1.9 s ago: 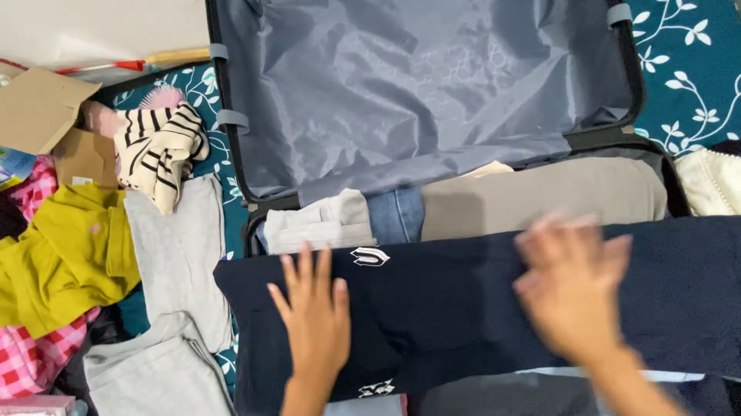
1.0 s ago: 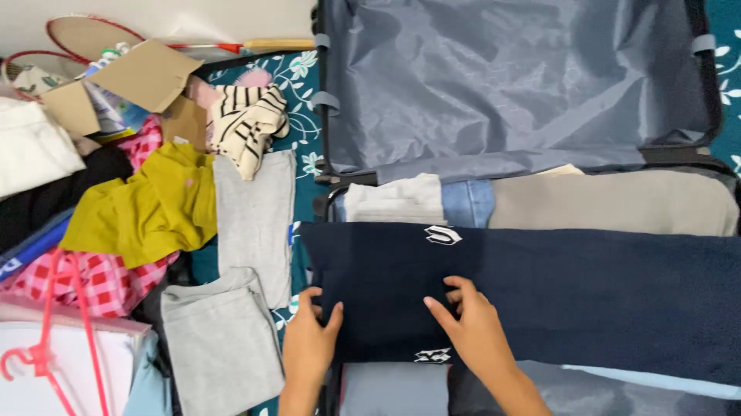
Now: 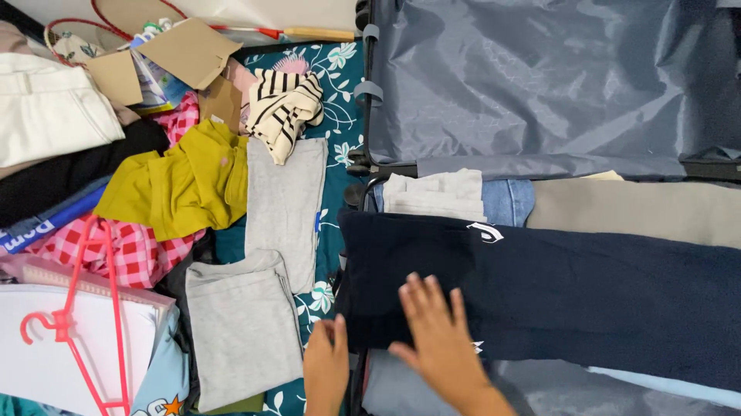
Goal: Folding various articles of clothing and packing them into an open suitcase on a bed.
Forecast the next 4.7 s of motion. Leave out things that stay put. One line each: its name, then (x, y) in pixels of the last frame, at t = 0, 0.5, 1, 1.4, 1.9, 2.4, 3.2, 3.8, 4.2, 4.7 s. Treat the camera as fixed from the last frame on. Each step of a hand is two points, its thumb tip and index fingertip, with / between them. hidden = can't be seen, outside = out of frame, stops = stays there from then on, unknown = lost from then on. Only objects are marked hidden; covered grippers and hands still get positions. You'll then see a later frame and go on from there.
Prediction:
navy T-shirt with white lettering: (550, 298) (579, 294) outside outside outside outside hidden (527, 287) (474, 326) (473, 306)
left hand: (339, 319)/(332, 330) (382, 312)/(362, 303) outside (711, 294)/(716, 254) (652, 246)/(641, 217) (708, 365)/(682, 319) unknown
right hand: (397, 338)/(414, 283) (397, 340)/(399, 284) outside outside outside outside unknown

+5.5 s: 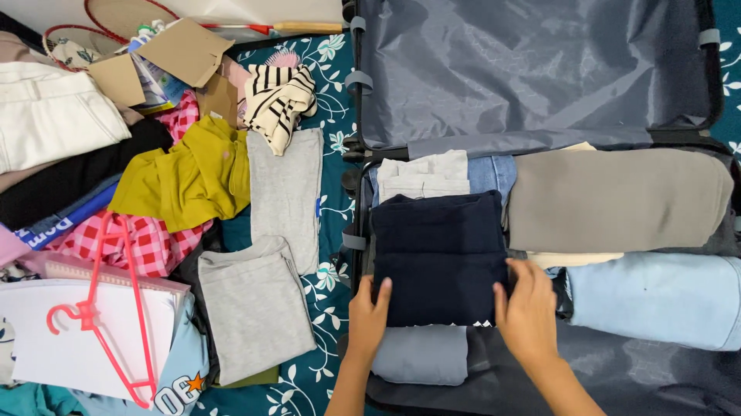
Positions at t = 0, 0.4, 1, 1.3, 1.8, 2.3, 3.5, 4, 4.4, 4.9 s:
navy T-shirt with white lettering: (440, 260) (440, 259) (454, 270) (448, 264) (458, 266) (456, 302) (442, 187) (429, 212) stops
light gray folded crew-neck shirt: (255, 310) (255, 310) (255, 310) (255, 310) (255, 310) (255, 310) (255, 310) (255, 310) (228, 313) (336, 310)
left hand: (387, 283)/(375, 278) (396, 324)/(412, 277) (397, 285)/(393, 274) (386, 261)/(384, 262) (422, 295)/(408, 264) (398, 341)/(415, 328) (374, 291)/(385, 268) (299, 358)/(298, 363) (270, 333)/(262, 324) (307, 360)/(286, 355)
right hand: (495, 284)/(512, 259) (497, 327)/(463, 272) (517, 286)/(516, 267) (510, 254)/(516, 250) (506, 257)/(508, 241) (487, 331)/(485, 286) (514, 291)/(495, 269) (454, 380)/(430, 362) (283, 379)/(272, 321) (398, 361)/(390, 332)

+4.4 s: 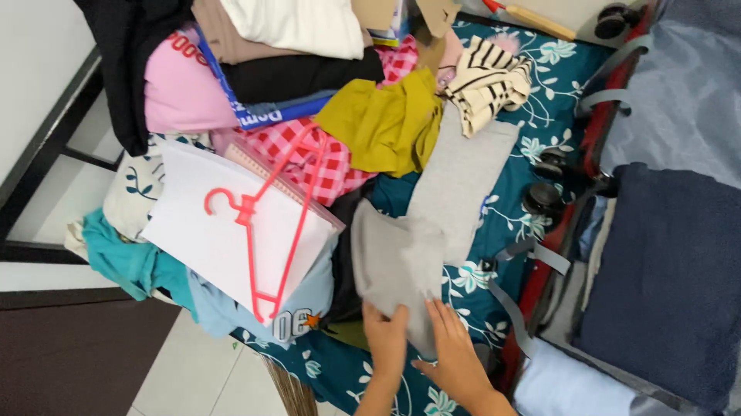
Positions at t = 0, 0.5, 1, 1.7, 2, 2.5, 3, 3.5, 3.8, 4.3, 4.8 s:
navy T-shirt with white lettering: (666, 283) (666, 283) (666, 283) (666, 283) (666, 283) (667, 269) (665, 311) (670, 291) (683, 289) (634, 311) (644, 327)
light gray folded crew-neck shirt: (399, 272) (522, 325) (575, 362) (632, 258) (645, 271) (654, 263) (658, 277) (665, 250) (683, 253) hidden hidden
left hand: (403, 306)/(391, 291) (508, 369)/(484, 352) (552, 352)/(514, 314) (585, 276)/(562, 265) (581, 283)/(568, 268) (590, 341)/(643, 314) (598, 323)/(599, 305) (577, 250)/(556, 255) (575, 253)/(561, 252) (546, 312)/(562, 291) (549, 317)/(556, 304)
right hand: (417, 363)/(429, 299) (510, 395)/(499, 360) unknown

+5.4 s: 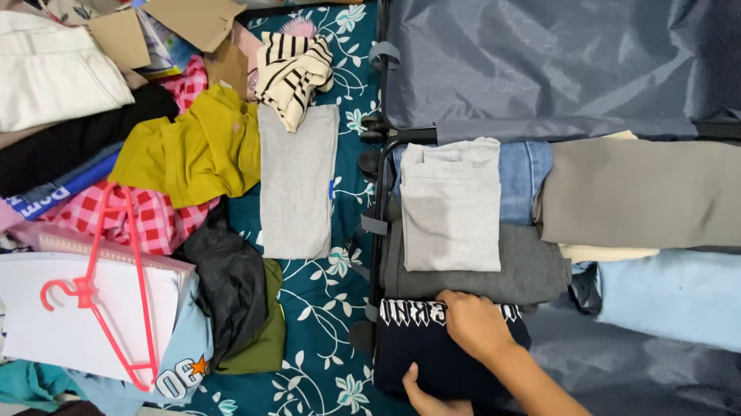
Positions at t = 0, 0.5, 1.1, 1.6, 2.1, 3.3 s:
navy T-shirt with white lettering: (449, 347) (466, 360) (450, 347) (442, 343) (451, 339) (452, 346)
left hand: (419, 380)/(415, 366) (402, 389)/(406, 379) (406, 337)/(401, 312) (400, 343)/(392, 322) (427, 345)/(421, 319) (440, 351)/(424, 314)
right hand: (448, 317)/(444, 311) (418, 368)/(402, 336) (467, 340)/(463, 316) (466, 349)/(463, 329) (444, 346)/(443, 319) (453, 362)/(453, 324)

